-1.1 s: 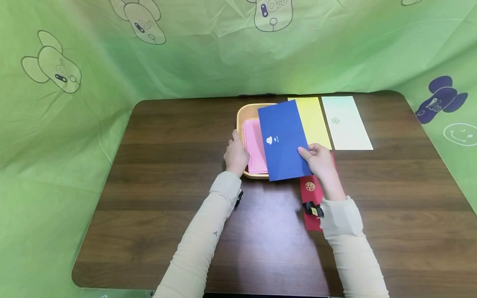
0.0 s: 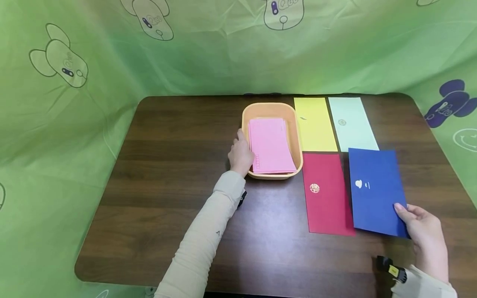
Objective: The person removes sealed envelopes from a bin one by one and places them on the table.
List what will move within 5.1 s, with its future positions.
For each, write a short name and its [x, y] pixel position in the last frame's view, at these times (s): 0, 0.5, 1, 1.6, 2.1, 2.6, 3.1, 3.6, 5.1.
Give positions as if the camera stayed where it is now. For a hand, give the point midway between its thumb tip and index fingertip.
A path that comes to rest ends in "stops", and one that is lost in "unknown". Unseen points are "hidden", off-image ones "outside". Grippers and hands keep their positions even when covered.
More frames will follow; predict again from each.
right hand: [404, 205] [408, 211] [406, 212] [404, 211] [404, 211] [403, 211] [402, 211] [403, 211] [292, 171]

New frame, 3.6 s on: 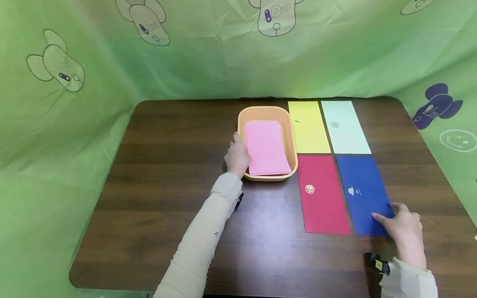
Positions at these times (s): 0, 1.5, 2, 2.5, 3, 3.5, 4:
pink envelope: [267, 147] [267, 147] [267, 147] [267, 146] [269, 145] [276, 146] [313, 129]
right hand: [394, 209] [287, 172] [287, 173] [290, 170] [295, 165] [308, 157] [350, 152]

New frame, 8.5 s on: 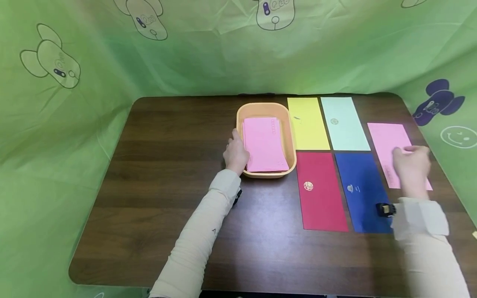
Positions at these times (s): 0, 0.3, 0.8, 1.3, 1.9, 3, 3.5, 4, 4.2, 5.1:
pink envelope: [265, 144] [265, 144] [265, 144] [265, 144] [265, 144] [265, 144] [265, 144] [266, 141] [266, 141] [252, 104]
left hand: [245, 140] [245, 140] [245, 140] [245, 140] [244, 139] [264, 159] [264, 161] [263, 156] [263, 150] [236, 131]
right hand: [398, 150] [344, 142] [299, 142] [298, 147] stops

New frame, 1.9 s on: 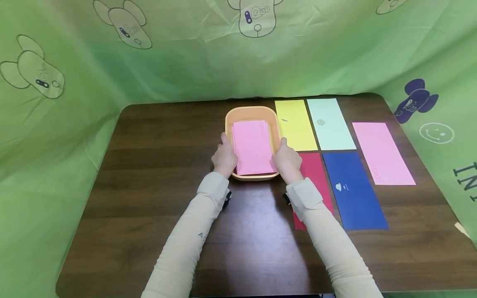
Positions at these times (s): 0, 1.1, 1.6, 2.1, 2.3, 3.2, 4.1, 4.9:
pink envelope: [253, 147] [253, 147] [253, 147] [254, 145] [254, 144] [238, 109] [208, 132] [210, 130]
left hand: [233, 143] [253, 162] [253, 164] [251, 159] [252, 154] [224, 136] [198, 149] [204, 148]

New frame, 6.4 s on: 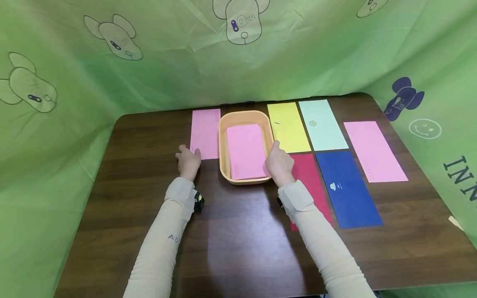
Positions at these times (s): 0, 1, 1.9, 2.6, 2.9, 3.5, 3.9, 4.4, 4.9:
pink envelope: [247, 151] [247, 151] [247, 151] [248, 149] [248, 147] [247, 148] [249, 145] [239, 140] [215, 128]
left hand: [195, 148] [240, 158] [242, 162] [242, 162] [241, 160] [241, 160] [247, 157] [227, 153] [195, 146]

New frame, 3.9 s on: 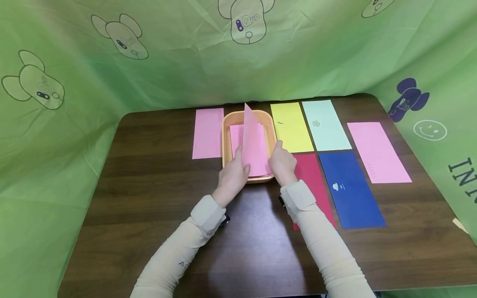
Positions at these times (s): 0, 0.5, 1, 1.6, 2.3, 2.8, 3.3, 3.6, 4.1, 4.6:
pink envelope: [253, 144] [243, 139] [218, 127] [182, 128] [176, 137] stops
left hand: [250, 156] [230, 152] [198, 145] [168, 147] [164, 155] [168, 155] stops

